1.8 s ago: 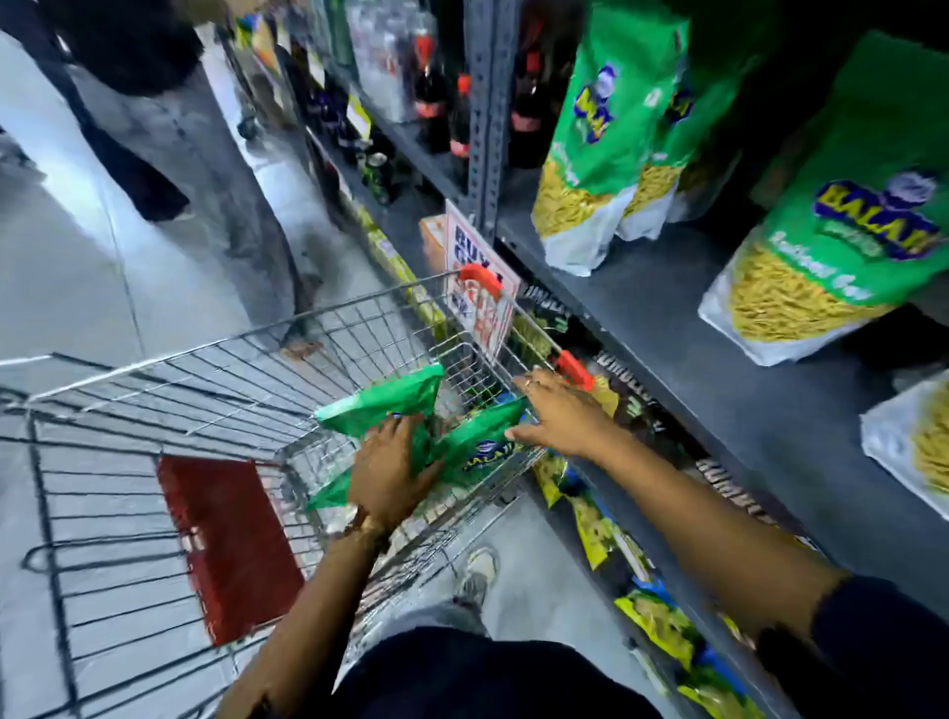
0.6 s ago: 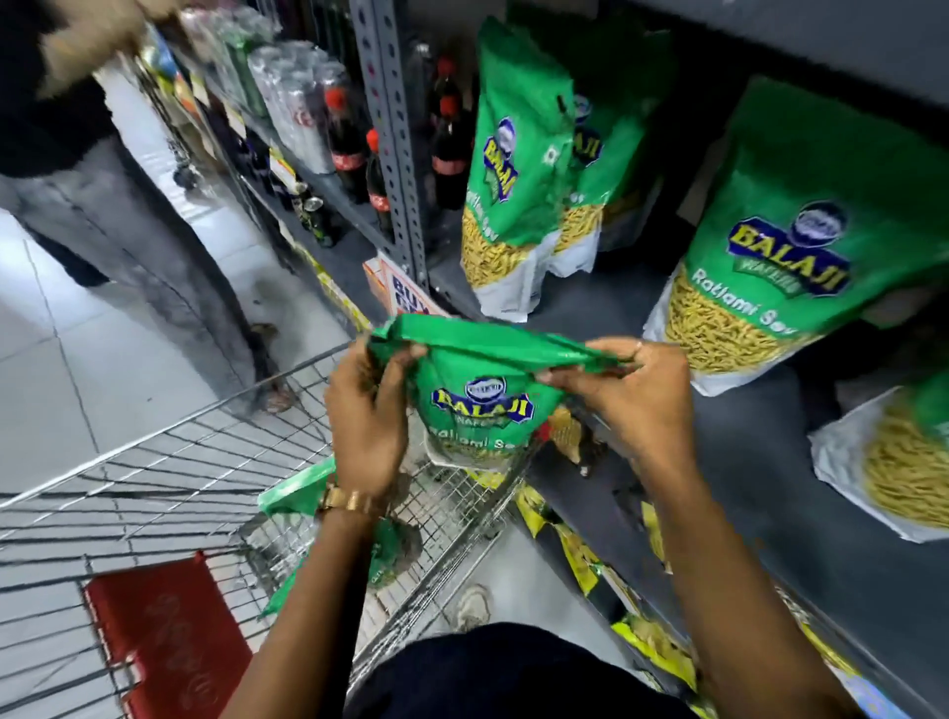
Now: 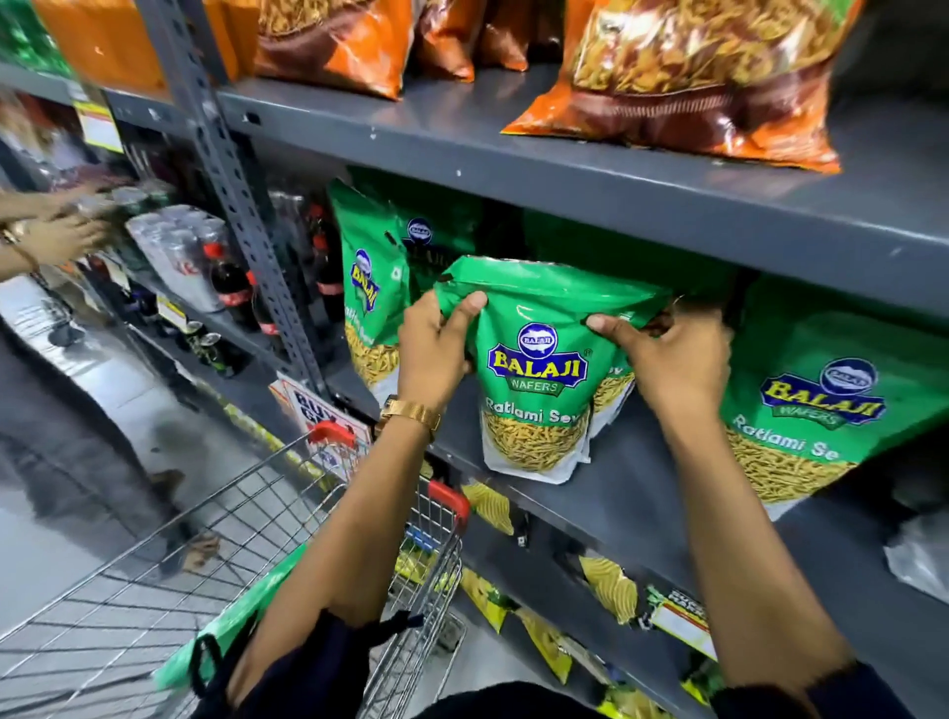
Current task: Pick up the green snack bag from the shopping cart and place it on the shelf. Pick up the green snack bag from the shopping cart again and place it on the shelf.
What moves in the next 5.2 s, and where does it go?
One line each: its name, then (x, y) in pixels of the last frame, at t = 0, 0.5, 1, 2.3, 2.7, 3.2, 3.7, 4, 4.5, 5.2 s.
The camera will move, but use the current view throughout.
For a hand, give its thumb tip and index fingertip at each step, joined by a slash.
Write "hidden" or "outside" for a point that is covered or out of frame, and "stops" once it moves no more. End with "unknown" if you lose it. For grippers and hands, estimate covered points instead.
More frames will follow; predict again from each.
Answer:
green Balaji snack bag: outside outside outside (299, 571) (466, 507) (769, 481) (793, 468) (762, 457) stops
green Balaji snack bag: (230, 626) (230, 626) (230, 626) (230, 626) (230, 626) (230, 626) (230, 626) (230, 626) (230, 626) (268, 618)
left hand: (478, 294)/(468, 311) (470, 337)/(459, 332) (288, 580)/(266, 567) (204, 580)/(205, 570) (367, 437)/(362, 457) (709, 376)/(690, 373) (756, 379)/(736, 373) (709, 439)/(693, 405) (381, 542)/(388, 538) (264, 682)/(203, 684)
right hand: (588, 305)/(633, 335) (575, 347)/(661, 290) (323, 575)/(313, 544) (348, 534)/(357, 533) (534, 469)/(539, 448) (850, 442)/(862, 429) (881, 431)/(896, 424) (895, 515)/outside (438, 562)/(440, 543) (306, 632)/(325, 589)

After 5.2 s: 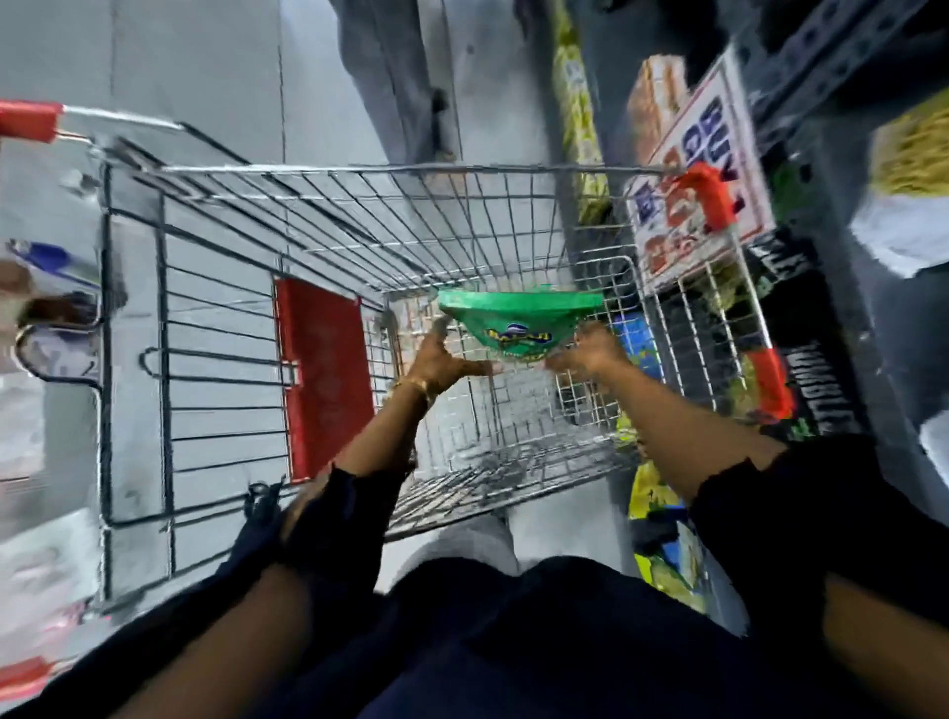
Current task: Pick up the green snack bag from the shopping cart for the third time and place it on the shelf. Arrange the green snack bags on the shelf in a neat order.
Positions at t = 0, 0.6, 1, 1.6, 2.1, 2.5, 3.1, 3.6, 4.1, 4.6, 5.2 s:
green Balaji snack bag: (519, 322) (530, 321) (683, 336) outside outside outside outside outside outside outside outside
left hand: (496, 370)/(452, 323) (504, 331)/(498, 330) (628, 333)/(616, 360) outside unknown
right hand: (541, 363)/(567, 338) (551, 333)/(577, 318) (719, 372)/(730, 379) unknown

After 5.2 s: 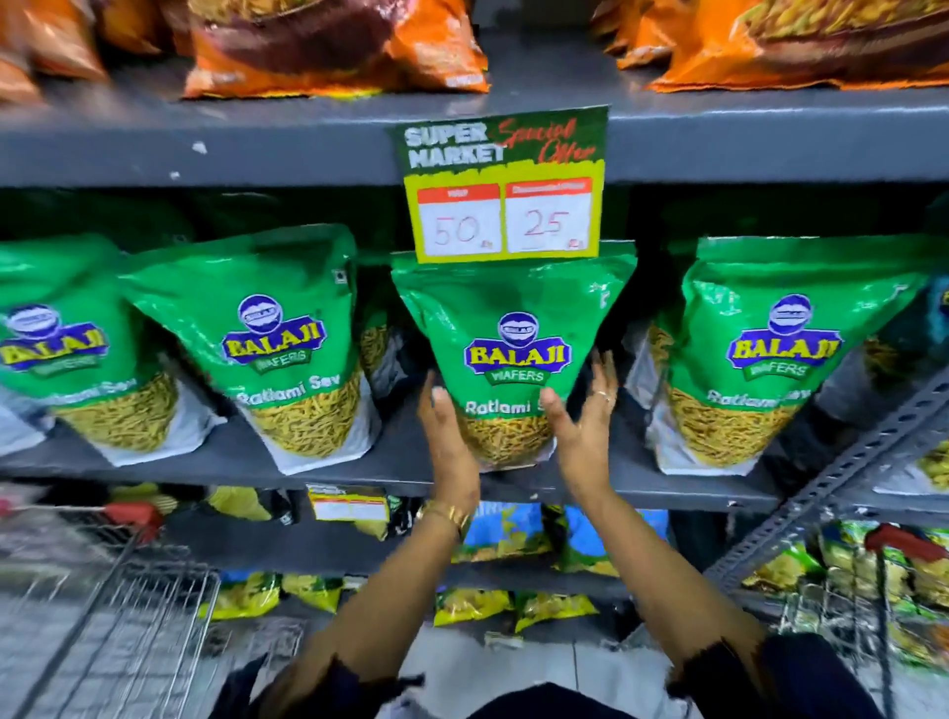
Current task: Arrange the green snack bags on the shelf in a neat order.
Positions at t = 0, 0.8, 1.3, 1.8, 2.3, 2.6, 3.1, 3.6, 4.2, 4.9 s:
green Balaji snack bag: (74, 348) (74, 348) (74, 348) (74, 348) (74, 348) (74, 348) (74, 348) (83, 346) (96, 346) (65, 340)
green Balaji snack bag: (276, 350) (276, 350) (276, 350) (300, 345) (334, 349) (331, 347) (294, 341) stops
left hand: (436, 381)/(443, 371) (444, 370)/(498, 366) (267, 458)/(274, 439) (221, 388)/(264, 376) (280, 378)/(314, 368) (271, 376)/(313, 375) (52, 428)/(50, 407) (54, 361)/(100, 350) (102, 358)/(126, 346) outside/(35, 380)
right hand: (540, 386)/(587, 351) (525, 398)/(530, 375) (436, 471)/(442, 434) (358, 357)/(342, 348) (408, 361)/(362, 350) (406, 363)/(367, 351) (110, 458)/(156, 404) (108, 354)/(210, 332) (99, 374)/(160, 355) (97, 436)/(185, 398)

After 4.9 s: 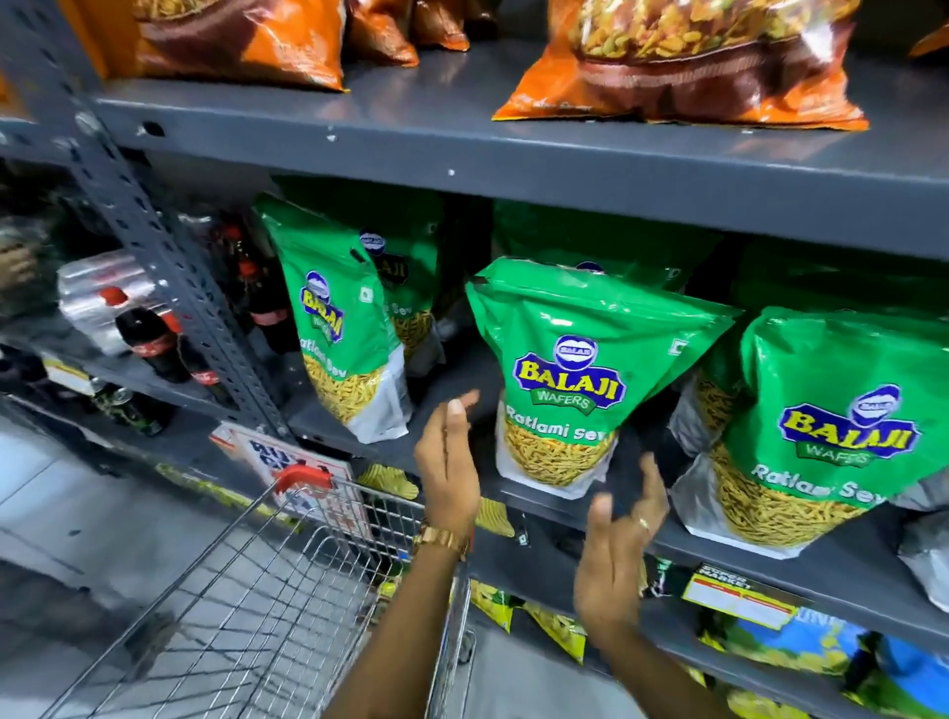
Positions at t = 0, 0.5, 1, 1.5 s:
left hand: (455, 404)/(482, 395) (275, 322)/(265, 309) (274, 318)/(313, 322) (270, 324)/(305, 337)
right hand: (604, 492)/(641, 452) (353, 397)/(415, 365) (326, 378)/(390, 343) (317, 365)/(395, 329)

